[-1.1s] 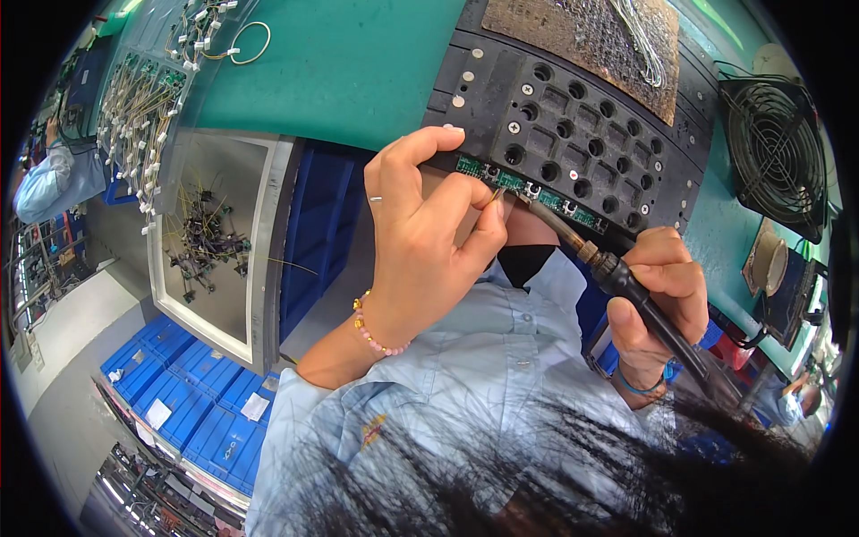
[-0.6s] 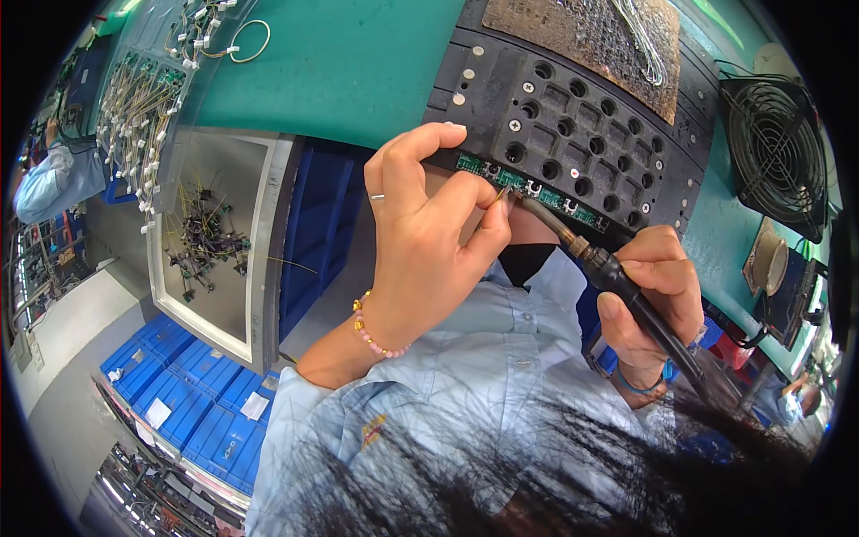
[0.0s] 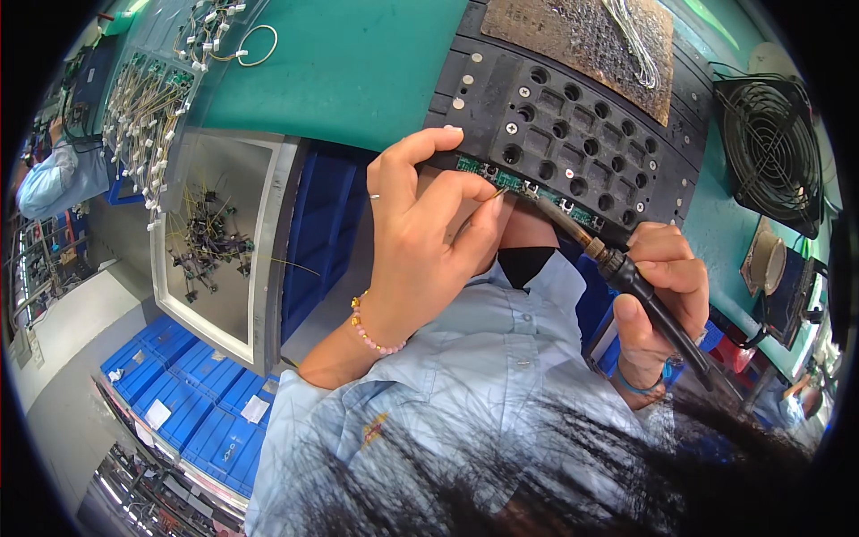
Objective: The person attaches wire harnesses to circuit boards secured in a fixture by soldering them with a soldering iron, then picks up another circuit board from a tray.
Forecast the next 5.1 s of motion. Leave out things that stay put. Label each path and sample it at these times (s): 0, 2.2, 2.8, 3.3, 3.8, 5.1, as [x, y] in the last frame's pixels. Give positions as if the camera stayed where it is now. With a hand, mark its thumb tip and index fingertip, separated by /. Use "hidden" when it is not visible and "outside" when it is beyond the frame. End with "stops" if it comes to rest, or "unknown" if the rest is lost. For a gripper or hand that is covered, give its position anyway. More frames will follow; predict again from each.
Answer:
right hand: [614, 297]/[644, 276] [584, 296]/[617, 276] [586, 300]/[619, 280] [584, 296]/[618, 276] [590, 295]/[622, 276] [585, 300]/[616, 280]

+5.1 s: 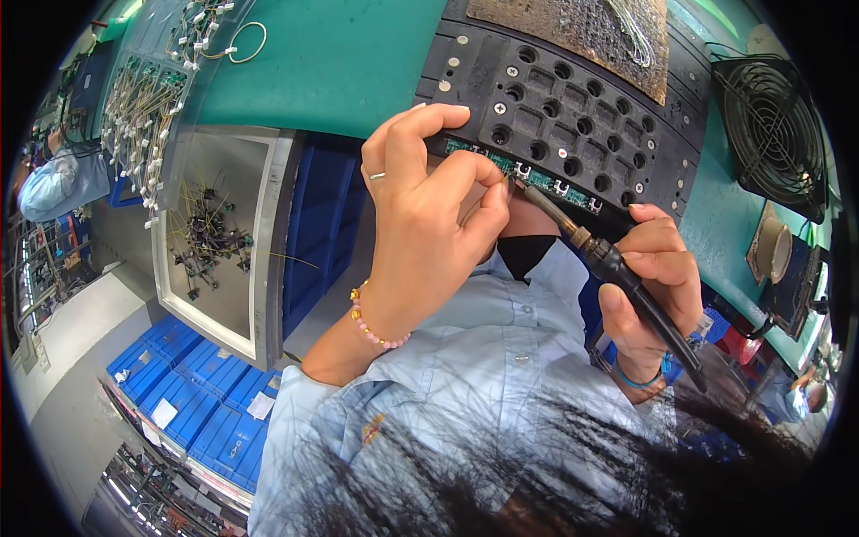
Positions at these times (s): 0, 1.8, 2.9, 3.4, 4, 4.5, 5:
black-handled soldering iron: [611, 264] [607, 262] [607, 262] [618, 270] [620, 266] [661, 250] [703, 168]
wire harness with white connector: [505, 180] [507, 184] hidden hidden hidden [500, 189] [491, 220]
right hand: [584, 286]/[616, 266] [587, 283]/[621, 266] [588, 287]/[621, 266] [599, 293]/[632, 270] [592, 289]/[623, 270] [653, 278]/[675, 254] [690, 192]/[704, 178]

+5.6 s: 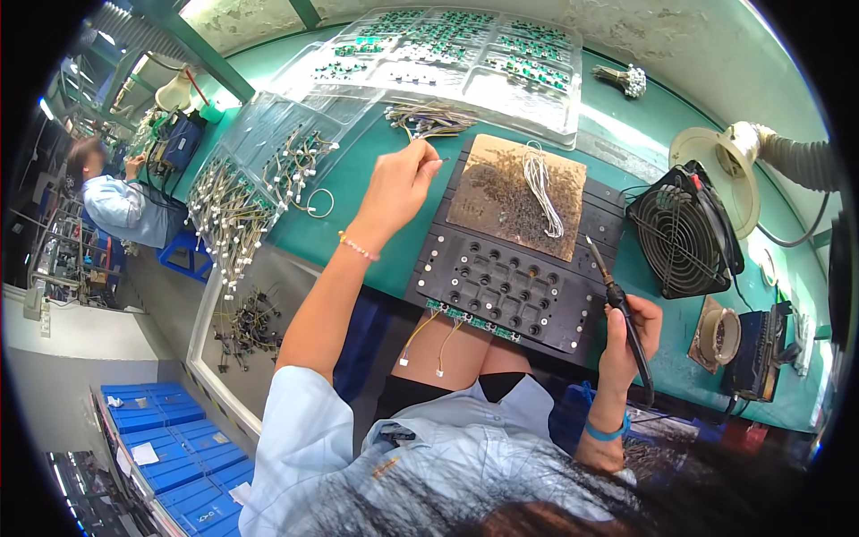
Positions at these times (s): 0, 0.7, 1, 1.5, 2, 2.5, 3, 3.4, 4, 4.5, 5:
black-handled soldering iron: [617, 298] [615, 298] [614, 298] [619, 294] [586, 326] [570, 339] [566, 336] [611, 333] [624, 312] stops
wire harness with white connector: [416, 137] [492, 197] [491, 197] [484, 223] [534, 340] [526, 370] [527, 346] [441, 305] [463, 210] [462, 215] [462, 208]
left hand: [426, 169]/[421, 164] [484, 206]/[480, 203] [481, 207]/[478, 202] [471, 230]/[468, 225] [511, 350]/[515, 329] [508, 380]/[508, 374] [508, 349]/[510, 342] [447, 280]/[446, 279] [451, 203]/[439, 213] [444, 208]/[432, 215] [434, 209]/[424, 213]

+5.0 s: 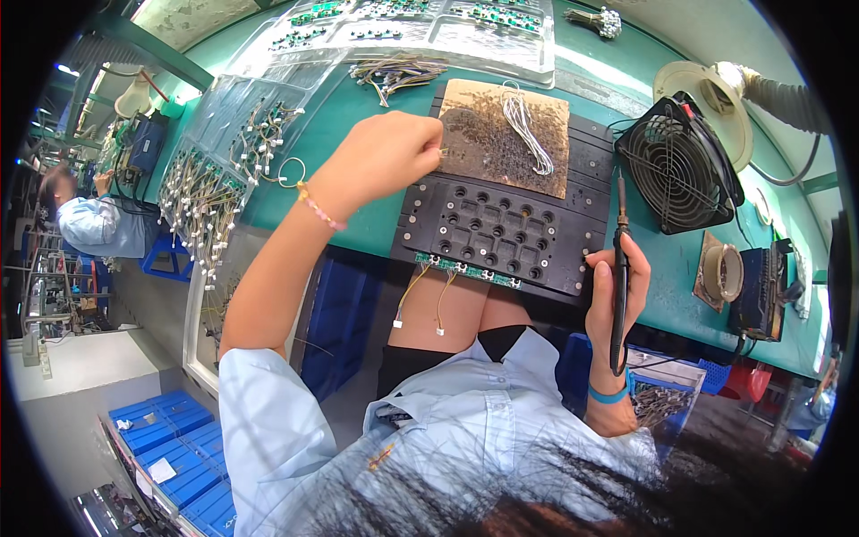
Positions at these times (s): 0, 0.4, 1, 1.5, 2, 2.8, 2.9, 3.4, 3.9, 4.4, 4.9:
black-handled soldering iron: [621, 250] [620, 250] [614, 234] [591, 214] [599, 209] [610, 216] [613, 218] [579, 309] [552, 323] stops
wire harness with white connector: [442, 156] [438, 164] [432, 177] [426, 191] [418, 237] [415, 251] [415, 252] [467, 281] stops
left hand: [412, 161]/[401, 166] [431, 159]/[428, 158] [438, 144]/[430, 149] [398, 204]/[389, 206] [403, 250]/[402, 251] [403, 268]/[400, 267] [401, 267]/[399, 266] [452, 290]/[448, 292] [452, 290]/[449, 293] unknown
right hand: [591, 270]/[609, 239] [589, 268]/[607, 238] [599, 247]/[610, 214] [578, 235]/[584, 213] [589, 233]/[595, 213] [605, 239]/[610, 215] [604, 242]/[610, 217] [570, 325]/[586, 304] [541, 343]/[557, 322] [532, 344]/[549, 324] [538, 340]/[555, 320]

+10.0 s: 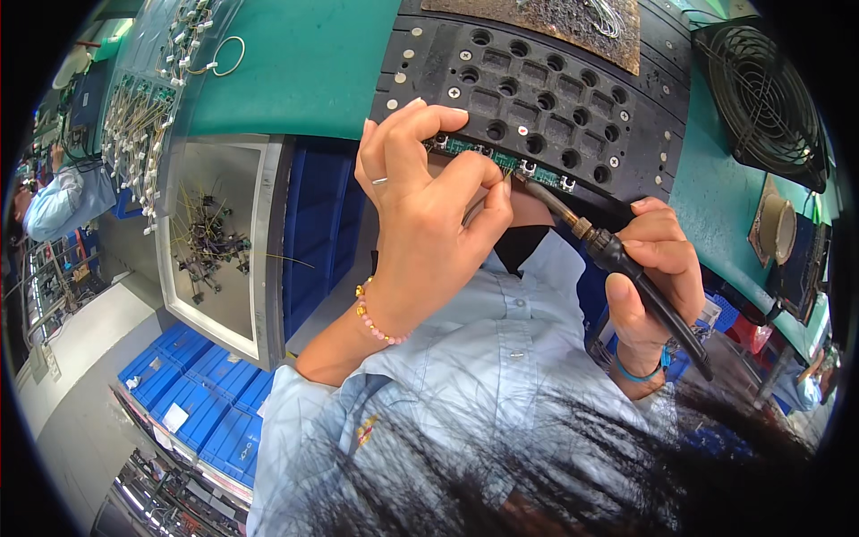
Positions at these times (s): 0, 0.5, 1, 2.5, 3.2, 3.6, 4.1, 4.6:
black-handled soldering iron: [609, 251] hidden hidden [609, 256] [708, 212] [701, 121] [695, 109] [667, 226]

